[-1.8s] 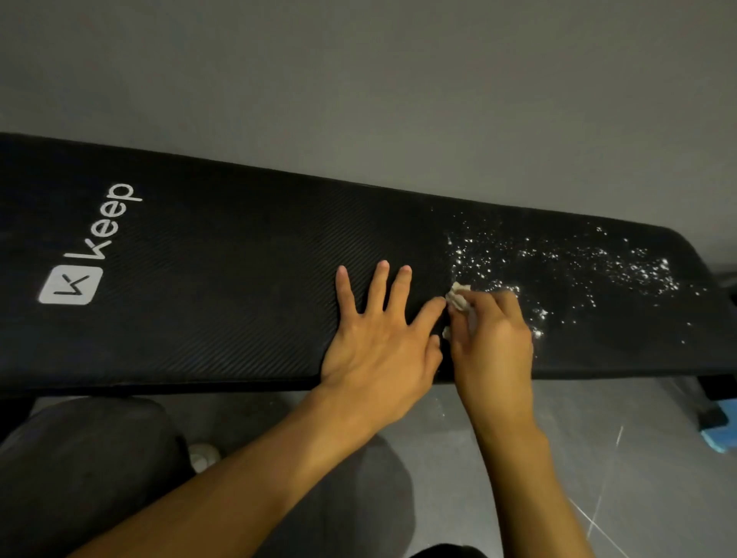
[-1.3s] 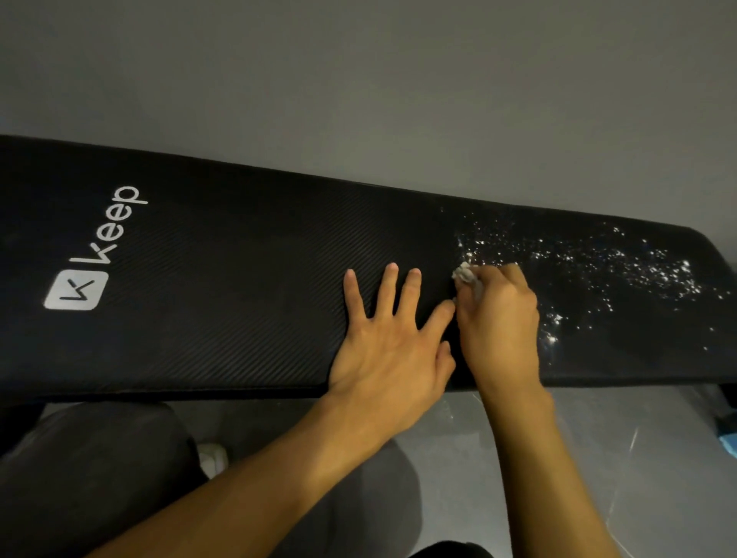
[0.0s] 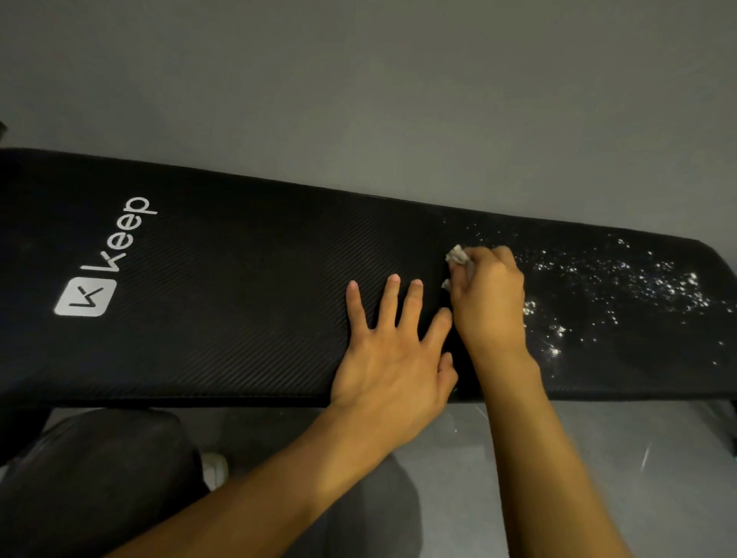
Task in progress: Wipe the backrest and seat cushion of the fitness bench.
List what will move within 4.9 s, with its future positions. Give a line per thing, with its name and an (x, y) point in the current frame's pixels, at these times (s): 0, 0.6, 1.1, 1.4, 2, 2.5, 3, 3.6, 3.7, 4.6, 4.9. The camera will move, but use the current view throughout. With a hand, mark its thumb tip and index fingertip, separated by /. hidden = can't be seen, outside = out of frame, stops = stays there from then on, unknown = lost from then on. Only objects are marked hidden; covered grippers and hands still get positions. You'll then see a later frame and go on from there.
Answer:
crumpled white tissue: (458, 257) (443, 248) (468, 309) (477, 322) (509, 367) (505, 341) (501, 309) (483, 274) (486, 295) (473, 260) (465, 223)
left hand: (445, 350)/(436, 304) (446, 350)/(434, 305) (447, 351)/(436, 305) (446, 352)/(437, 307) (452, 350)/(451, 300) (454, 348)/(451, 297) (457, 350)/(453, 298) (455, 348)/(449, 299) (455, 350)/(450, 298) (457, 347)/(450, 294) (460, 345)/(454, 291)
right hand: (461, 260)/(463, 251) (442, 245)/(441, 239) (468, 318)/(463, 301) (476, 328)/(476, 311) (503, 374)/(505, 357) (502, 343)/(501, 330) (501, 309)/(504, 302) (483, 279)/(488, 268) (488, 295)/(492, 287) (474, 257)/(478, 250) (465, 225)/(469, 219)

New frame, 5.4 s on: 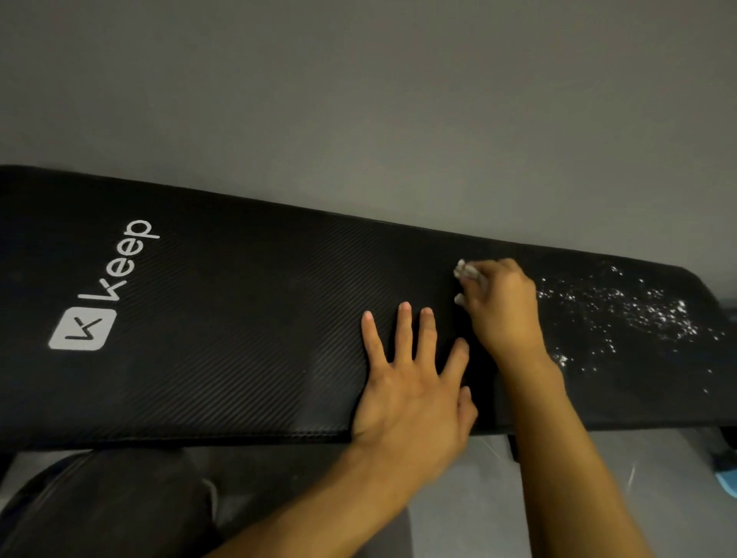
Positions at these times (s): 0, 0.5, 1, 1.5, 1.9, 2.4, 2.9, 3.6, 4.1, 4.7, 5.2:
crumpled white tissue: (468, 273) (488, 375) (537, 399) (549, 371) (549, 364) (543, 359) (525, 344) (522, 317) (519, 314) (504, 322) (505, 292)
left hand: (471, 380)/(462, 322) (469, 385)/(457, 331) (468, 383)/(458, 331) (474, 384)/(467, 328) (481, 385)/(474, 332) (484, 386)/(474, 329) (487, 385)/(478, 326) (487, 386)/(478, 325) (487, 387)/(478, 326) (489, 386)/(478, 327) (483, 386)/(470, 331)
right hand: (463, 281)/(465, 264) (489, 381)/(486, 365) (535, 405)/(536, 390) (550, 372)/(547, 366) (551, 368)/(549, 357) (543, 361)/(542, 355) (525, 349)/(528, 342) (520, 314)/(525, 311) (517, 314)/(520, 313) (506, 326)/(506, 315) (501, 294)/(508, 282)

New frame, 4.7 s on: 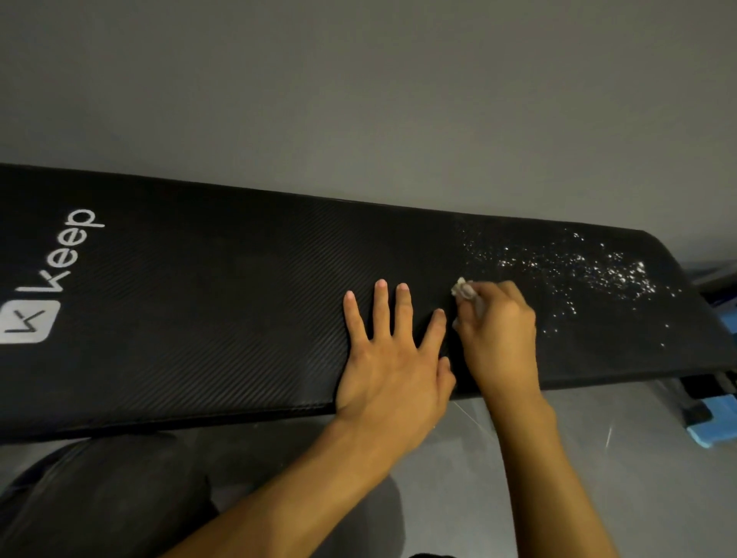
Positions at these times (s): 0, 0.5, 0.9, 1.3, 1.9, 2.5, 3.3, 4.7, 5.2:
crumpled white tissue: (465, 291) (467, 262) (461, 254) (425, 231) (461, 311) (521, 319) (529, 323) (506, 257) (500, 258)
left hand: (449, 352)/(438, 296) (444, 352)/(431, 301) (443, 356)/(428, 304) (442, 358)/(426, 311) (446, 355)/(439, 306) (488, 354)/(496, 311) (495, 345)/(498, 305) (515, 325)/(494, 279) (513, 324)/(493, 280)
right hand: (467, 295)/(468, 284) (463, 264)/(470, 253) (457, 258)/(459, 244) (431, 236)/(428, 225) (467, 312)/(463, 305) (525, 323)/(524, 310) (529, 326)/(528, 313) (508, 256)/(507, 251) (500, 256)/(498, 249)

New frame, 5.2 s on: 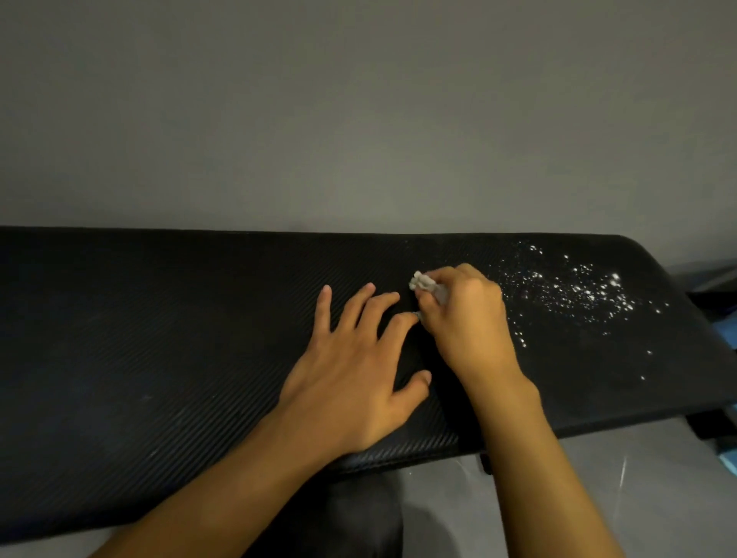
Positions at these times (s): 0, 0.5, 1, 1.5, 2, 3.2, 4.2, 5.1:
crumpled white tissue: (426, 285) (427, 288) (423, 285) (418, 271) (408, 243) (509, 380) (505, 351) (469, 283)
right hand: (424, 283)/(424, 275) (436, 292)/(424, 270) (434, 296)/(420, 264) (427, 273)/(416, 256) (418, 242)/(411, 227) (507, 393)/(497, 368) (505, 359)/(501, 340) (472, 287)/(470, 275)

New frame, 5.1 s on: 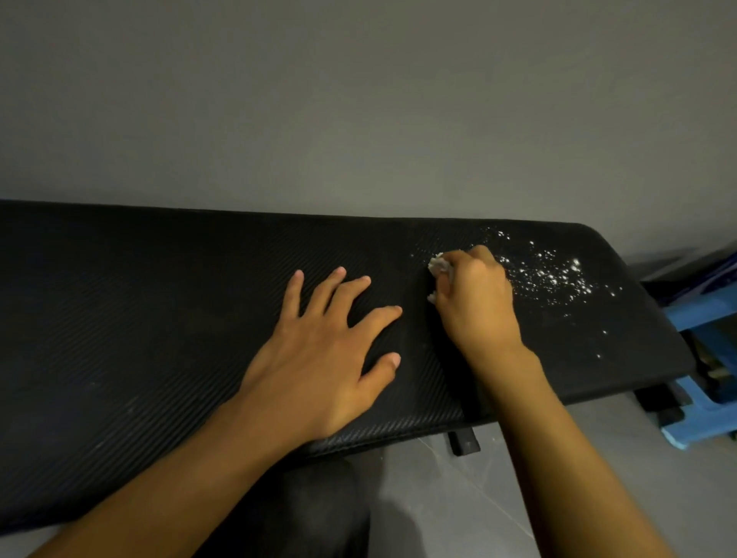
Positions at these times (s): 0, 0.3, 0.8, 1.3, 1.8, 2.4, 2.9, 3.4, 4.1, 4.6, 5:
crumpled white tissue: (440, 267) (438, 267) (425, 240) (407, 228) (495, 340) (491, 334) (489, 331) (485, 311) (452, 266) (453, 272) (443, 269)
left hand: (394, 353)/(394, 301) (395, 354)/(395, 303) (394, 352)/(395, 301) (393, 353)/(394, 303) (395, 352)/(393, 304) (461, 339)/(461, 293) (470, 344)/(462, 295) (468, 345)/(447, 304) (467, 344)/(440, 301) (469, 343)/(442, 300) (469, 342)/(444, 296)
right hand: (442, 271)/(441, 259) (439, 267)/(437, 257) (426, 247)/(426, 230) (406, 233)/(409, 221) (493, 349)/(488, 331) (487, 339)/(485, 324) (488, 334)/(481, 321) (483, 314)/(476, 299) (453, 266)/(452, 259) (457, 274)/(451, 261) (446, 268)/(438, 258)

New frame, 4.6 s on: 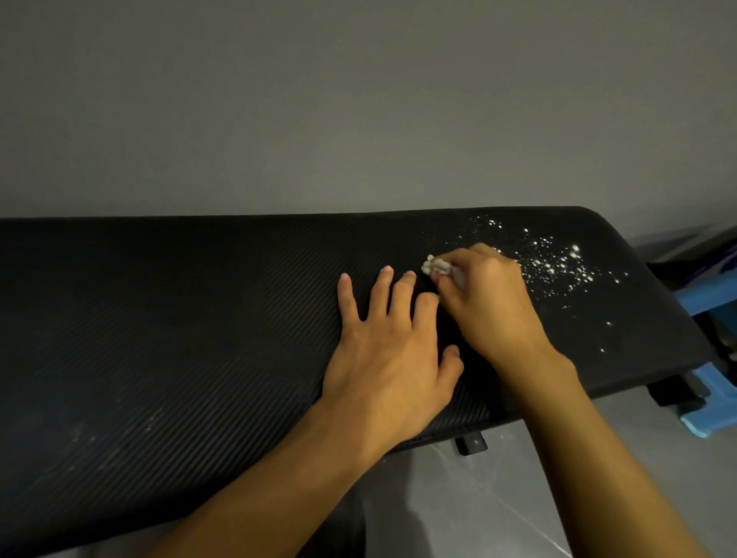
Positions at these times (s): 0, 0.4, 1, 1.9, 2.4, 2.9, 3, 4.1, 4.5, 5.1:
crumpled white tissue: (438, 267) (426, 264) (509, 324) (500, 292) (475, 260) (459, 260) (462, 269) (474, 215) (491, 295) (529, 336)
left hand: (454, 345)/(426, 298) (455, 343)/(428, 293) (453, 346)/(430, 301) (454, 348)/(429, 303) (454, 348)/(431, 303) (454, 347)/(432, 304) (453, 346)/(432, 304) (453, 348)/(431, 307) (456, 347)/(436, 298) (463, 358)/(465, 325)
right hand: (441, 269)/(436, 256) (429, 264)/(422, 252) (503, 332)/(503, 321) (493, 293)/(497, 282) (479, 262)/(479, 256) (465, 260)/(463, 252) (468, 269)/(466, 260) (478, 214)/(485, 214) (493, 300)/(492, 286) (527, 344)/(527, 329)

